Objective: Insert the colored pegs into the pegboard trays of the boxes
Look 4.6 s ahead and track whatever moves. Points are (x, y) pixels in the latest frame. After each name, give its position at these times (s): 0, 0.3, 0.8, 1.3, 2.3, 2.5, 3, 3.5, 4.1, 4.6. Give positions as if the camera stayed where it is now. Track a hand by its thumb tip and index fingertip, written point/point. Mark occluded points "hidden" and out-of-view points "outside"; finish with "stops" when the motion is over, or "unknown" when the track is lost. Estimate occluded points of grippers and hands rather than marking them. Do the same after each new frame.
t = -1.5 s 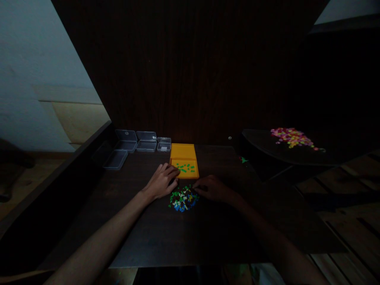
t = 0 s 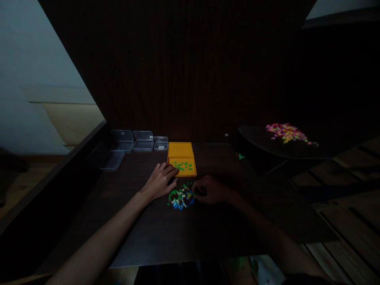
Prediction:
small green peg: hidden hidden hidden hidden hidden hidden hidden (191, 187) (191, 177) (197, 172)
left hand: (177, 179)/(180, 172) (177, 179)/(180, 172) (178, 179)/(180, 172) (178, 179)/(180, 171) (179, 181)/(183, 171) (181, 183)/(184, 173) (182, 182)/(184, 173) (180, 178)/(184, 171) (187, 186)/(188, 173) (193, 196)/(195, 195)
right hand: (196, 198)/(193, 195) (196, 198)/(194, 194) (197, 197)/(195, 195) (196, 195)/(195, 195) (196, 194)/(192, 194) (196, 194)/(193, 194) (196, 194)/(191, 192) (194, 193)/(191, 191) (193, 181)/(193, 180) (196, 173)/(196, 172)

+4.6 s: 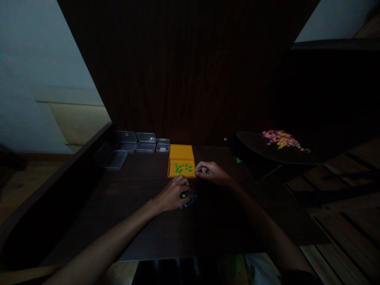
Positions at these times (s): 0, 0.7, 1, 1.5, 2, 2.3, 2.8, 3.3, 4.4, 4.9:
small green peg: (197, 173) (185, 170) (186, 170) hidden hidden hidden hidden hidden hidden hidden
left hand: (193, 196)/(194, 195) (192, 194)/(193, 194) (188, 196)/(193, 193) (194, 201)/(193, 198) (193, 199)/(193, 198) (191, 198)/(193, 198) (192, 199)/(193, 199) (190, 192)/(192, 193) (173, 172)/(174, 173) (173, 172)/(173, 172)
right hand: (196, 174)/(196, 173) (186, 171)/(185, 171) (187, 172)/(185, 171) (196, 193)/(196, 192) (199, 198)/(197, 195) (200, 197)/(197, 195) (203, 196)/(198, 197) (203, 196)/(199, 196) (193, 173)/(190, 173) (195, 194)/(192, 192)

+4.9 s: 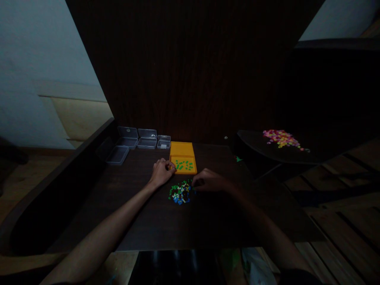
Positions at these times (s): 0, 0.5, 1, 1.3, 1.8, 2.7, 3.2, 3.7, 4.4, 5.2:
small green peg: hidden (191, 185) (189, 162) stops
left hand: (174, 168)/(174, 169) (168, 160)/(173, 166) (171, 165)/(174, 167) stops
right hand: (195, 190)/(192, 188) (192, 188)/(192, 188) (191, 162)/(190, 163) (191, 160)/(190, 161) (193, 174)/(193, 175) (191, 182)/(189, 183) (195, 185)/(192, 182) (193, 182)/(192, 181) (192, 183)/(189, 180) (190, 185)/(186, 183)

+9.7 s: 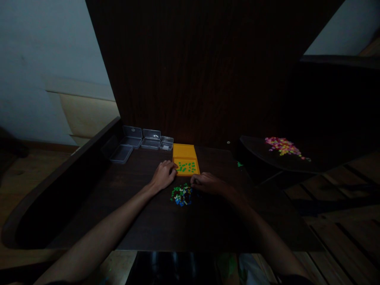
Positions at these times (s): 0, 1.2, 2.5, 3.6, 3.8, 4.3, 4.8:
small green peg: (191, 185) (177, 163) hidden hidden hidden hidden hidden
left hand: (174, 169)/(177, 170) (172, 169)/(175, 162) (179, 180)/(184, 181) (181, 188)/(184, 188) (182, 189)/(185, 188) (182, 186)/(185, 186) (182, 186)/(185, 186)
right hand: (193, 186)/(192, 185) (178, 169)/(176, 166) (194, 187)/(190, 187) (190, 187)/(189, 187) (191, 187)/(190, 187) (190, 187)/(187, 183) (190, 186)/(187, 184)

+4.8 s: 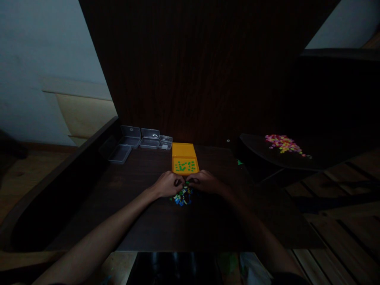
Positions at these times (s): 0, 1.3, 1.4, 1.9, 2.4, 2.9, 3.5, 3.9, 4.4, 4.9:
small green peg: (186, 182) (189, 169) (187, 167) (185, 165) hidden hidden hidden hidden hidden hidden
left hand: (181, 185)/(184, 186) (183, 181)/(184, 184) (183, 180)/(185, 182) (181, 174)/(181, 176) (179, 168)/(180, 168) (178, 169)/(181, 166) (179, 169)/(180, 167) (177, 167)/(178, 165) (174, 168)/(176, 164) (174, 168)/(177, 164)
right hand: (190, 185)/(187, 183) (190, 170)/(189, 171) (189, 167)/(188, 168) (188, 166)/(187, 166) (183, 168)/(183, 170) (181, 165)/(180, 167) (181, 167)/(181, 169) (185, 164)/(185, 167) (189, 165)/(188, 165) (189, 163)/(188, 165)

